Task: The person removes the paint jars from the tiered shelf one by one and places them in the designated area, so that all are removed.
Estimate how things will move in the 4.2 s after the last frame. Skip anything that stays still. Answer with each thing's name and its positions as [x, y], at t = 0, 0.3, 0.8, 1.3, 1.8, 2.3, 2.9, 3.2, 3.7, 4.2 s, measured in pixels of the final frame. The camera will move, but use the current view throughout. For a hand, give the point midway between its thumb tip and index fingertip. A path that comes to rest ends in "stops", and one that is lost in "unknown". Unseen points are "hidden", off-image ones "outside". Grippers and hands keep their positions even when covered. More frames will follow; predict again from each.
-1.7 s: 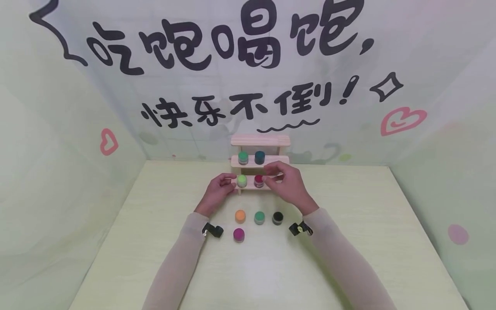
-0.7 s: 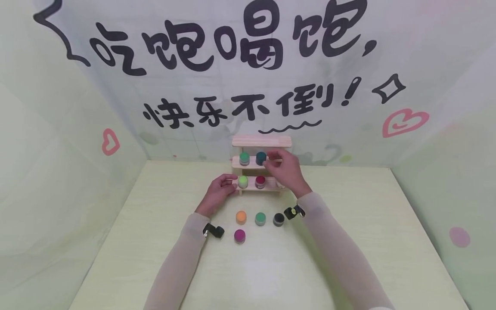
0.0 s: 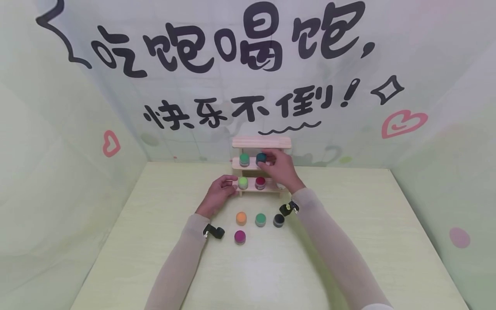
dark teal paint jar: [261, 159] [262, 159] [261, 163] [262, 172] [261, 186] [266, 203] [269, 217] [267, 225] [262, 235] [261, 238]
right hand: [261, 157] [261, 157] [260, 162] [261, 172] [261, 186] [264, 203] [268, 219] [266, 228] [261, 238] [260, 242]

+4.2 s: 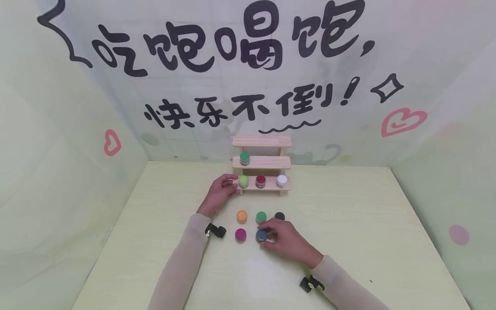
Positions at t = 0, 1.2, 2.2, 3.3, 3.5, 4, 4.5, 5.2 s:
green paint jar: [244, 158] [244, 158] [244, 158] [245, 158] [245, 158] [245, 158] [249, 163] [256, 175]
right hand: [261, 240] [263, 210] [257, 180] [246, 157] [244, 157] [244, 158] [247, 161] [255, 174]

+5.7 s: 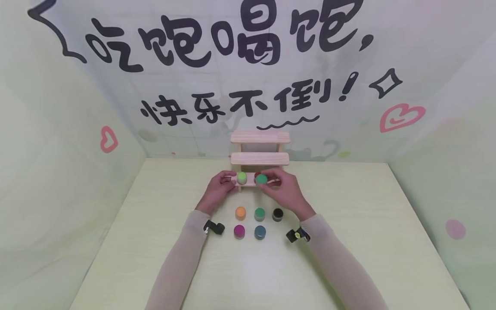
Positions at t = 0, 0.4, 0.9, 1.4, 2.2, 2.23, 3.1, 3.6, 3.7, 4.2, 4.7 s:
green paint jar: [262, 181] [265, 190] [271, 201] [276, 213] [282, 228] [282, 228] [280, 233] stops
right hand: [261, 180] [264, 190] [270, 202] [276, 214] [283, 230] [283, 231] [281, 232] [283, 221] [282, 219] [283, 206] [283, 194]

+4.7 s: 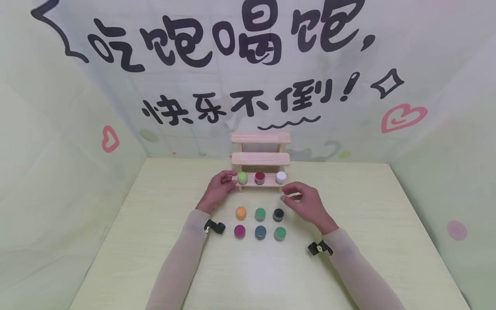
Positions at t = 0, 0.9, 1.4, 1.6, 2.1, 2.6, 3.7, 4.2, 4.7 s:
white paint jar: [281, 177] [281, 177] [281, 178] [282, 180] [280, 185] [273, 191] [252, 214] [245, 228] [241, 242]
right hand: [284, 194] [283, 175] [281, 177] [281, 179] [279, 184] [272, 191] [251, 216] [244, 230] [239, 246]

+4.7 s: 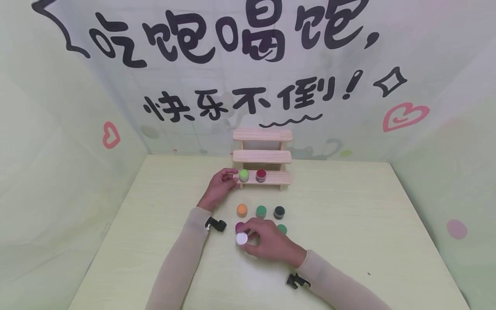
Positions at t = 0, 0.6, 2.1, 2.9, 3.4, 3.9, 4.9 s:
white paint jar: [242, 239] [239, 250] stops
right hand: [240, 243] [238, 254] [255, 208] [263, 177] [260, 175] [260, 176] [263, 185]

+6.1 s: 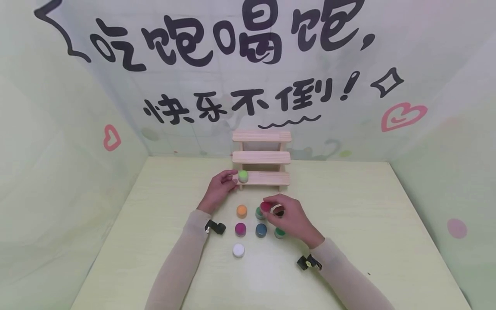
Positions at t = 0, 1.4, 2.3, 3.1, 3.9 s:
dark red paint jar: [266, 208] [262, 240] [261, 250] stops
right hand: [265, 210] [262, 243] [260, 255] [262, 239] [261, 219]

